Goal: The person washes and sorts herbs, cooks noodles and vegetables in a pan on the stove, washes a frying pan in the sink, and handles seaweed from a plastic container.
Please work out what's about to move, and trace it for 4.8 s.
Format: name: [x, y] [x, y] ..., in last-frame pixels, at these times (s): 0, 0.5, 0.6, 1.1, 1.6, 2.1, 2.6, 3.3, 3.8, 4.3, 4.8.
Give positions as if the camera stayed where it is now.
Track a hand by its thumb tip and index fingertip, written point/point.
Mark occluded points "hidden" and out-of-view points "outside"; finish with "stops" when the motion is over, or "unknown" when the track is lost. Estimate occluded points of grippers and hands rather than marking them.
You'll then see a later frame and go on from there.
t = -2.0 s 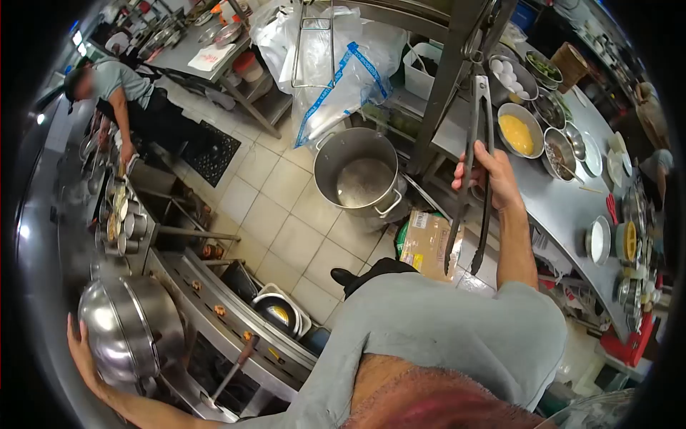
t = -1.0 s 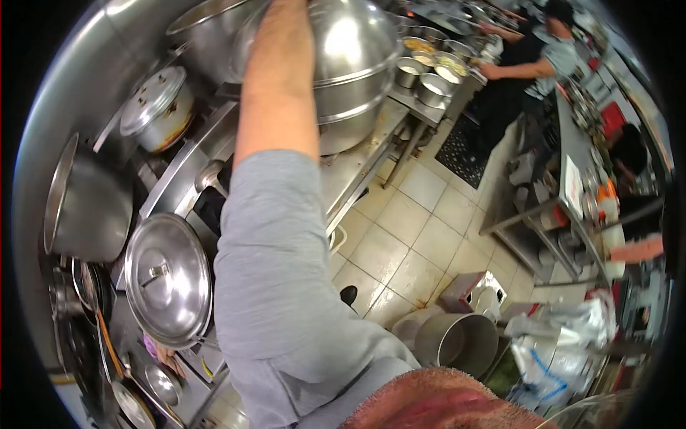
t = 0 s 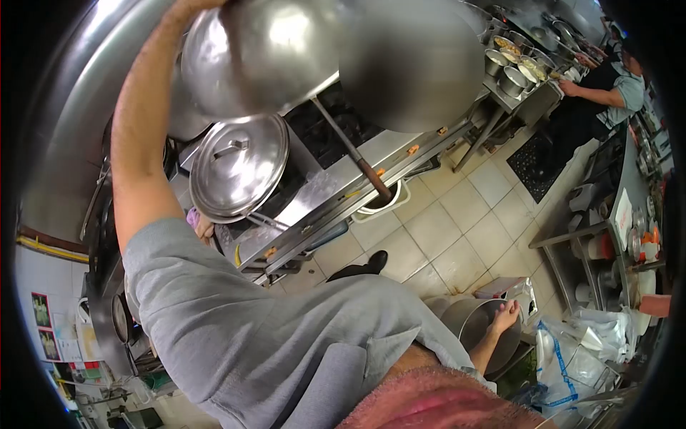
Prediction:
domed steel steamer lid with black knob: [336, 77] [293, 122] [300, 117] [310, 117] stops
frying pan with black handle: hidden hidden hidden hidden [121, 324] [121, 324] [121, 324] [121, 324] [119, 320] [114, 322] [111, 339]

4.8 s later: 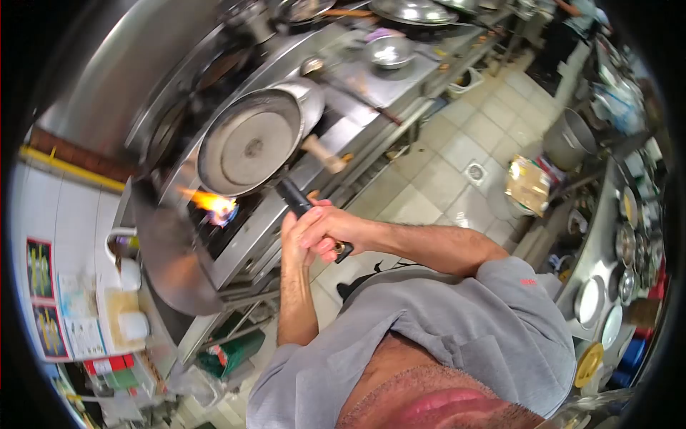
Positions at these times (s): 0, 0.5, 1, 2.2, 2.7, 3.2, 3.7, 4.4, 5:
frying pan with black handle: [251, 143] [427, 32] outside outside outside outside outside outside [549, 0]
left hand: [317, 206]/[320, 202] [513, 84]/[507, 88] [534, 3]/[536, 8] outside outside outside outside outside outside
right hand: [303, 239]/[312, 232] [508, 98]/[512, 97] [528, 3]/[532, 4] outside outside outside outside outside [552, 13]/[553, 14]

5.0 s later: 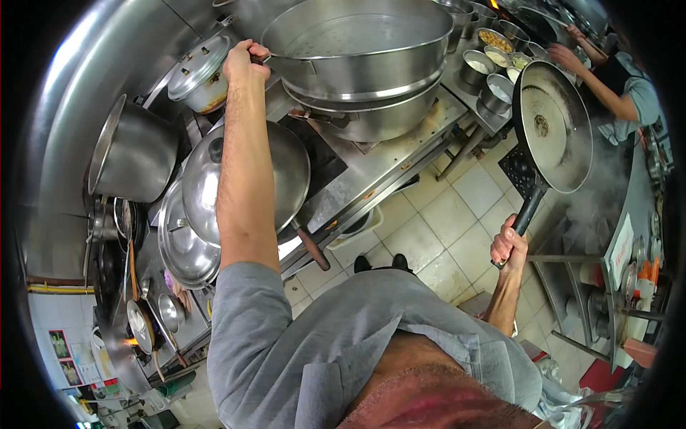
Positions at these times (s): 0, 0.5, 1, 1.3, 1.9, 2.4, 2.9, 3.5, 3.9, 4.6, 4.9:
domed steel steamer lid with black knob: [247, 184] [247, 184] [245, 189] [243, 188] [143, 130] [332, 0] [370, 14] [382, 40] [221, 304] hidden hidden
frying pan with black handle: [552, 127] [535, 109] [531, 87] [549, 102] [568, 132] [568, 165] [577, 177] [574, 153] [434, 95] outside outside
left hand: [250, 38]/[246, 41] [252, 59]/[250, 63] [231, 150]/[214, 144] [213, 150]/[199, 142] [99, 60]/[90, 63] outside outside outside [287, 349]/[251, 305] outside outside
right hand: [509, 225]/[510, 223] [502, 226]/[502, 219] [505, 218]/[503, 209] [517, 220]/[516, 214] [524, 234]/[524, 232] [521, 260]/[521, 257] [529, 261]/[529, 258] [529, 254]/[528, 242] [445, 326]/[435, 286] outside outside

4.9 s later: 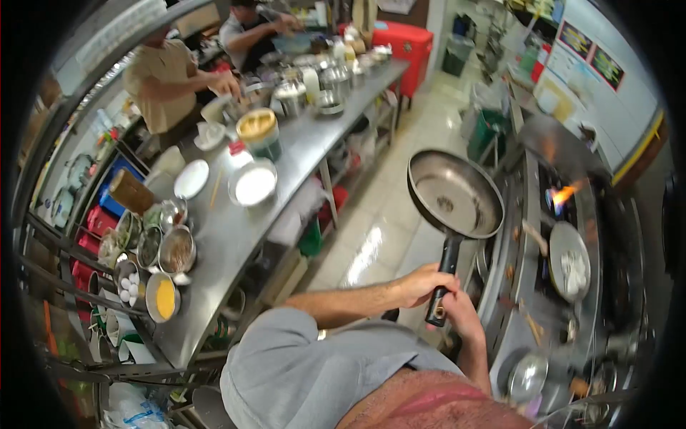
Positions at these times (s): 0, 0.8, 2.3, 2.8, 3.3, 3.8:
frying pan with black handle: [454, 194] [462, 63] [554, 103] [564, 116] [563, 114] [560, 109]
left hand: [453, 282]/[453, 279] [456, 86]/[454, 87] [535, 91]/[535, 94] [546, 103]/[546, 106] [545, 103]/[544, 106] [542, 100]/[542, 102]
right hand: [445, 297]/[435, 293] [501, 89]/[502, 91] [587, 142]/[587, 149] [585, 143]/[590, 147] [555, 126]/[556, 128] [562, 131]/[562, 133]

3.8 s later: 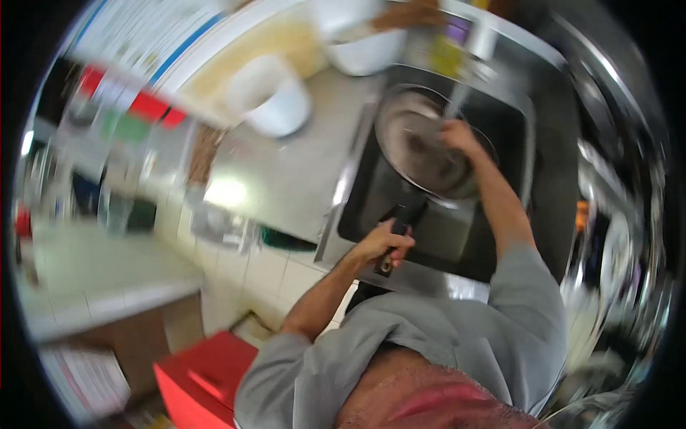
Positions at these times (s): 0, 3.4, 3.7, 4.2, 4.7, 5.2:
frying pan with black handle: [424, 142] hidden hidden hidden [423, 235] [435, 145]

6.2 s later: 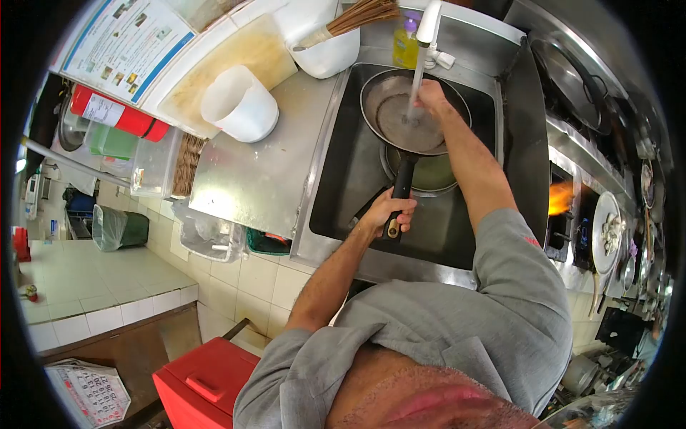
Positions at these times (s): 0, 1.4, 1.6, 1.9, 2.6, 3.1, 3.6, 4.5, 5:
frying pan with black handle: [415, 112] [413, 120] [409, 131] [438, 142] [612, 202] [592, 218] [567, 195] [571, 186] [571, 186]
long steel ladle with dark handle: hidden hidden hidden hidden [618, 257] [618, 257] [618, 257] [637, 283] [605, 322]
left hand: [414, 200]/[409, 194] [421, 212]/[420, 204] [416, 239]/[425, 229] [428, 326]/[448, 322] [576, 408]/[581, 404] [589, 338]/[591, 333] [581, 296]/[581, 289] [628, 321]/[632, 316] [631, 295]/[635, 285]
right hand: [415, 84]/[409, 84] [443, 46]/[440, 50] [442, 28]/[438, 29] [621, 203]/[612, 179] [521, 380]/[520, 378] [554, 370]/[553, 368] [610, 321]/[613, 318] [622, 324]/[624, 321] [600, 338]/[599, 337]

